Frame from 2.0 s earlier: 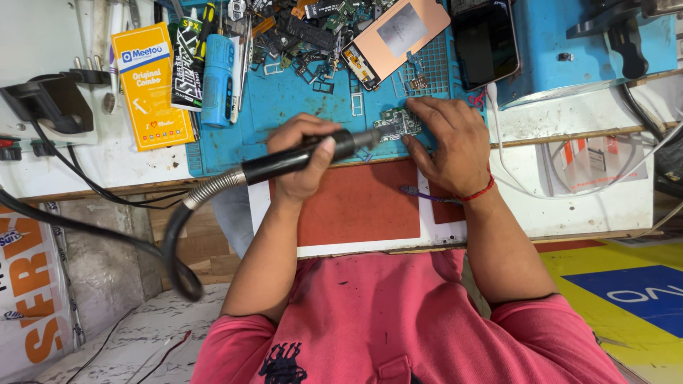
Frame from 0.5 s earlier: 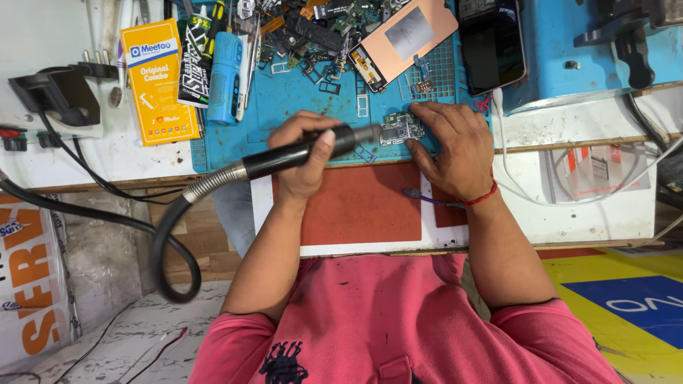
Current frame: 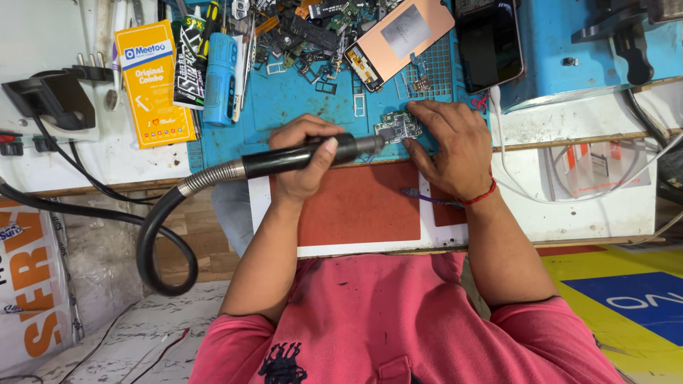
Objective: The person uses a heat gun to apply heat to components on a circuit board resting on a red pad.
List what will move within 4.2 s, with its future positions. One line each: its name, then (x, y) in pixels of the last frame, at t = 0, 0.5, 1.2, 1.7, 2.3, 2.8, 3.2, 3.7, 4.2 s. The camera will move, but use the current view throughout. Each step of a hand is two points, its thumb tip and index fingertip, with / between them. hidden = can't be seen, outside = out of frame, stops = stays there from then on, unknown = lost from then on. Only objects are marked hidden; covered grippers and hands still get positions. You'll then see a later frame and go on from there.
left hand: (332, 142)/(332, 133) (333, 144)/(331, 133) (329, 135)/(329, 127) (327, 132)/(327, 125) (326, 133)/(326, 124) (325, 132)/(325, 122) (321, 133)/(322, 122) (330, 135)/(328, 122) (335, 144)/(334, 132)

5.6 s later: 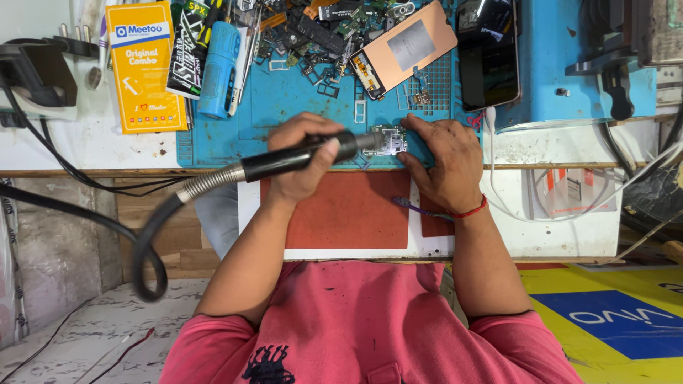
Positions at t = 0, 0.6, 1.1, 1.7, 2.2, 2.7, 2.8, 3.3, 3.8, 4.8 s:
small phone circuit board: (385, 140) (391, 137) (390, 137) (397, 140) (403, 137) (394, 142) stops
right hand: (401, 156)/(406, 120) (399, 155)/(413, 112) (397, 155)/(413, 115) (388, 168)/(412, 117) (387, 159)/(415, 116) (385, 172)/(403, 125) (385, 169)/(407, 123) (397, 163)/(408, 121) (394, 162)/(403, 126) (396, 158)/(408, 127)

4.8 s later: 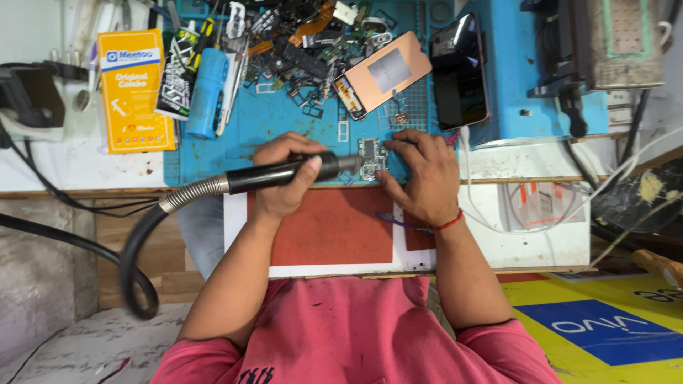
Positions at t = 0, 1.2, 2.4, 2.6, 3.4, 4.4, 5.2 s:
right hand: (379, 174)/(389, 145) (377, 174)/(384, 143) (370, 185)/(385, 144) (369, 185)/(385, 144) (385, 172)/(394, 138) (388, 174)/(388, 140) (389, 177)/(384, 144)

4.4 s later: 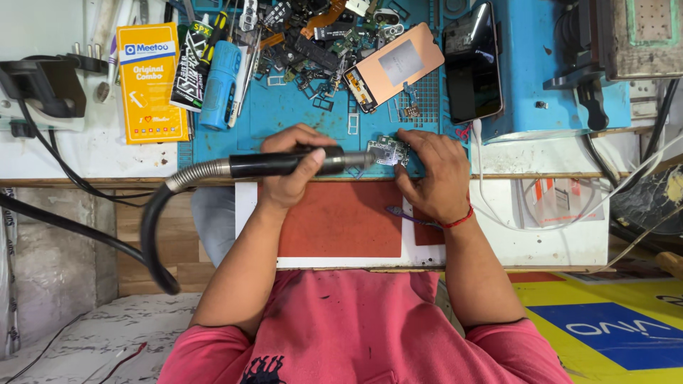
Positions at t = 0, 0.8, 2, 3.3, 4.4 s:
black hot air gun: (292, 163) (291, 163) (294, 162) (305, 168) (298, 171)
left hand: (320, 153)/(324, 145) (322, 152)/(323, 145) (326, 152)/(325, 147) (333, 157)/(331, 144) (326, 156)/(327, 150)
right hand: (400, 167)/(401, 132) (401, 171)/(397, 137) (386, 168)/(402, 134) (395, 166)/(401, 133) (392, 164)/(403, 133)

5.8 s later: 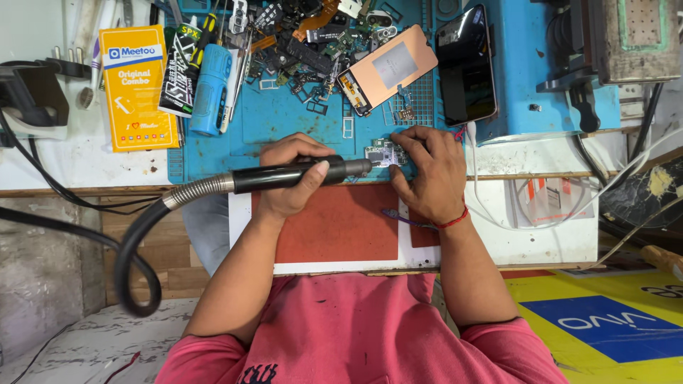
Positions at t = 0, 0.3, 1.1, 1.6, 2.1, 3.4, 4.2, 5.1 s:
black hot air gun: (295, 175) (292, 173) (292, 169) (296, 175) (294, 173) (292, 174) (285, 165) (284, 167)
right hand: (394, 169)/(395, 136) (391, 170)/(396, 135) (390, 170)/(396, 135) (390, 169)/(395, 135) (390, 169)/(395, 136) (396, 167)/(398, 134) (411, 170)/(410, 139) (407, 174)/(402, 141)

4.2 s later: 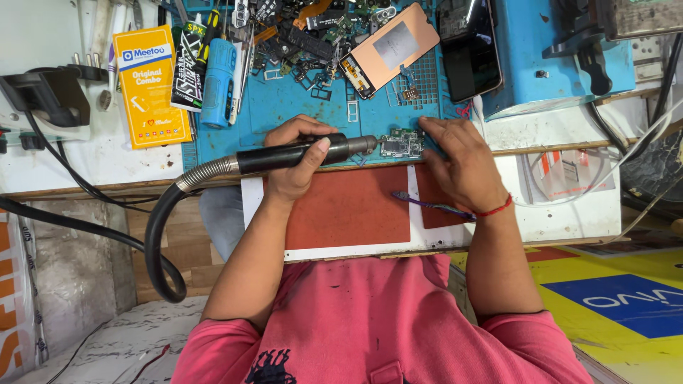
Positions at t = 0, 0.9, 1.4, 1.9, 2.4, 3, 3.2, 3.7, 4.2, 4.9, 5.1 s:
black hot air gun: (298, 155) (297, 157) (293, 155) (305, 159) (304, 159) (303, 155) (306, 161) (308, 167) (311, 167) (295, 162) (298, 162)
left hand: (327, 143)/(329, 135) (326, 145)/(325, 136) (324, 143)/(323, 135) (334, 150)/(333, 142) (332, 149)/(331, 138) (333, 147)/(330, 137) (335, 148)/(332, 136) (340, 154)/(336, 141) (342, 156)/(337, 142) (331, 153)/(329, 142) (332, 154)/(330, 144)
right hand: (425, 154)/(422, 121) (421, 158)/(415, 124) (418, 157)/(420, 121) (416, 156)/(423, 120) (412, 156)/(419, 120) stops

